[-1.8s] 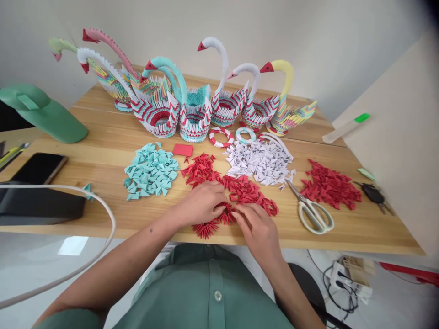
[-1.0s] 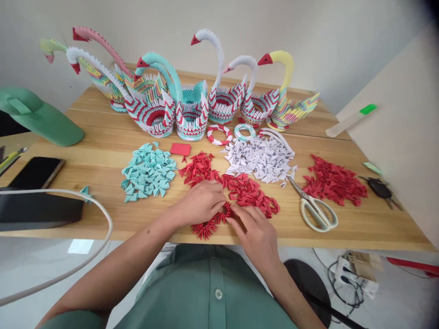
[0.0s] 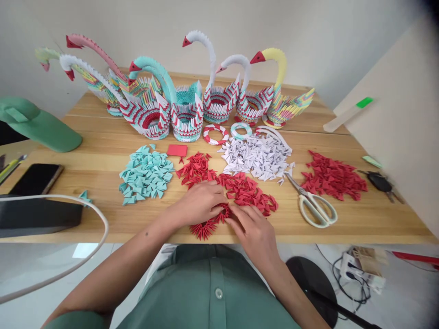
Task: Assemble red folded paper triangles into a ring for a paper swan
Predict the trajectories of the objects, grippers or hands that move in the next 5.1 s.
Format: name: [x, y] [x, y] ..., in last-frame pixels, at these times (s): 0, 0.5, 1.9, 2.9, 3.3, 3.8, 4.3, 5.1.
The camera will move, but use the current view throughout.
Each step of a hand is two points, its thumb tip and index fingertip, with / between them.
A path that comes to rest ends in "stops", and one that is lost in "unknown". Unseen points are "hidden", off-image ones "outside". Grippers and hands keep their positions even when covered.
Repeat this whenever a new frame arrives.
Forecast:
ring of interlocked red paper triangles: [211, 224] [212, 223] [211, 208] [212, 209] [209, 210] [205, 214] [202, 214] [200, 212]
left hand: [223, 205]/[224, 208] [225, 203]/[223, 206] [203, 217]/[208, 211] [210, 219]/[214, 210] [190, 207]/[193, 200] [200, 205]/[203, 200] [195, 201]/[201, 197] [189, 198]/[197, 193]
right hand: [229, 217]/[227, 205] [229, 216]/[227, 205] [223, 210]/[217, 203] [219, 218]/[216, 209] [229, 206]/[219, 200] [209, 202]/[203, 203] [204, 204]/[205, 203] [201, 202]/[203, 200]

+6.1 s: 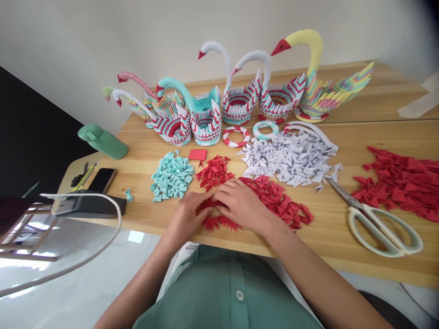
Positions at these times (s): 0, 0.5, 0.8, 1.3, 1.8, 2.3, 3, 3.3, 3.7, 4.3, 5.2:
left hand: [208, 206]/[214, 193] [205, 205]/[212, 193] [207, 204]/[212, 193] [207, 203]/[212, 193] [208, 204]/[214, 193] [210, 206]/[216, 194] [198, 204]/[204, 194] [199, 218]/[204, 202] [207, 224]/[212, 205] [210, 223]/[211, 209] [207, 219]/[214, 214]
right hand: [218, 203]/[217, 203] [219, 203]/[219, 205] [219, 203]/[219, 205] [218, 204]/[219, 204] [218, 203]/[219, 203] [218, 202]/[217, 202] [252, 201]/[234, 194] [252, 221]/[240, 204] [239, 221]/[229, 204] [235, 224]/[232, 212] [230, 220]/[225, 212]

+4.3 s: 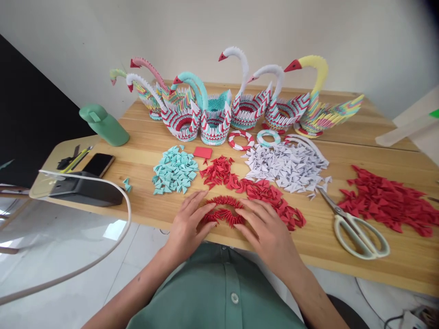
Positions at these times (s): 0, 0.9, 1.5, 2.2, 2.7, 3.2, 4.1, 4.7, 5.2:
ring of interlocked red paper triangles: [224, 211] [223, 210] [219, 209] [213, 209] [216, 206] [214, 207] [210, 210] [212, 211] [210, 215]
left hand: [213, 219]/[216, 205] [211, 215]/[218, 211] [206, 218]/[208, 211] [207, 220]/[202, 214] [206, 215]/[210, 216] [206, 215]/[211, 219] [193, 215]/[196, 214] [200, 224]/[200, 216] [208, 235]/[196, 224]
right hand: [239, 222]/[237, 210] [233, 218]/[228, 210] [233, 218]/[223, 211] [219, 214]/[213, 212] [222, 213]/[211, 215] [218, 213]/[211, 214] [199, 221]/[203, 215] [218, 214]/[213, 210] [218, 209]/[211, 210]

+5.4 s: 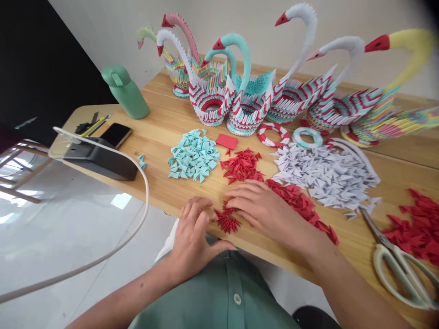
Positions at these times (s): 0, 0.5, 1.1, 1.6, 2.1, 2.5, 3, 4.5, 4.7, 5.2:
ring of interlocked red paper triangles: [230, 218] [228, 217] [226, 211] [227, 211] [230, 208] [229, 207] [228, 206] [228, 208] [229, 209] [224, 218]
left hand: [234, 236]/[217, 220] [227, 223]/[225, 214] [218, 217]/[221, 210] [218, 216]/[223, 212] [228, 217]/[227, 206] [229, 211]/[232, 203] [226, 211]/[229, 200] [228, 213]/[232, 208] [233, 218]/[233, 205] [227, 226]/[216, 218]
right hand: [237, 208]/[226, 210] [231, 207]/[226, 209] [231, 207]/[229, 208] [233, 205]/[231, 208] [235, 205]/[236, 208] [238, 202]/[239, 207] [237, 201]/[240, 207] [239, 201]/[234, 208] [238, 202]/[234, 207] [230, 215]/[223, 210]

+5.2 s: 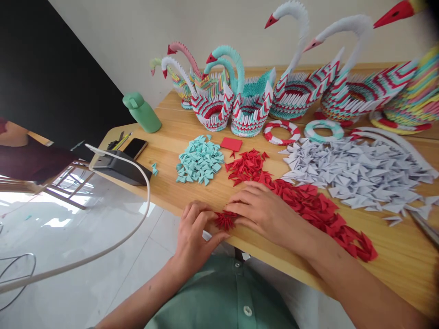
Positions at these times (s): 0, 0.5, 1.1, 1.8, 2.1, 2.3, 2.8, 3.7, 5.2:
ring of interlocked red paper triangles: [227, 220] [226, 215] [226, 211] [228, 211] [228, 211] [229, 211] [228, 210] [228, 210] [259, 214]
left hand: [229, 228]/[218, 219] [220, 215]/[224, 212] [220, 212]/[224, 209] [223, 211]/[227, 209] [223, 211]/[228, 209] [222, 211]/[227, 209] [223, 210]/[228, 208] [221, 209]/[228, 208] [223, 216]/[227, 212]
right hand: [234, 216]/[226, 211] [233, 212]/[230, 211] [236, 207]/[237, 209] [234, 209]/[235, 209] [234, 208]/[235, 208] [235, 209]/[236, 209] [235, 208]/[237, 209] [237, 207]/[237, 208] [262, 192]/[250, 190]

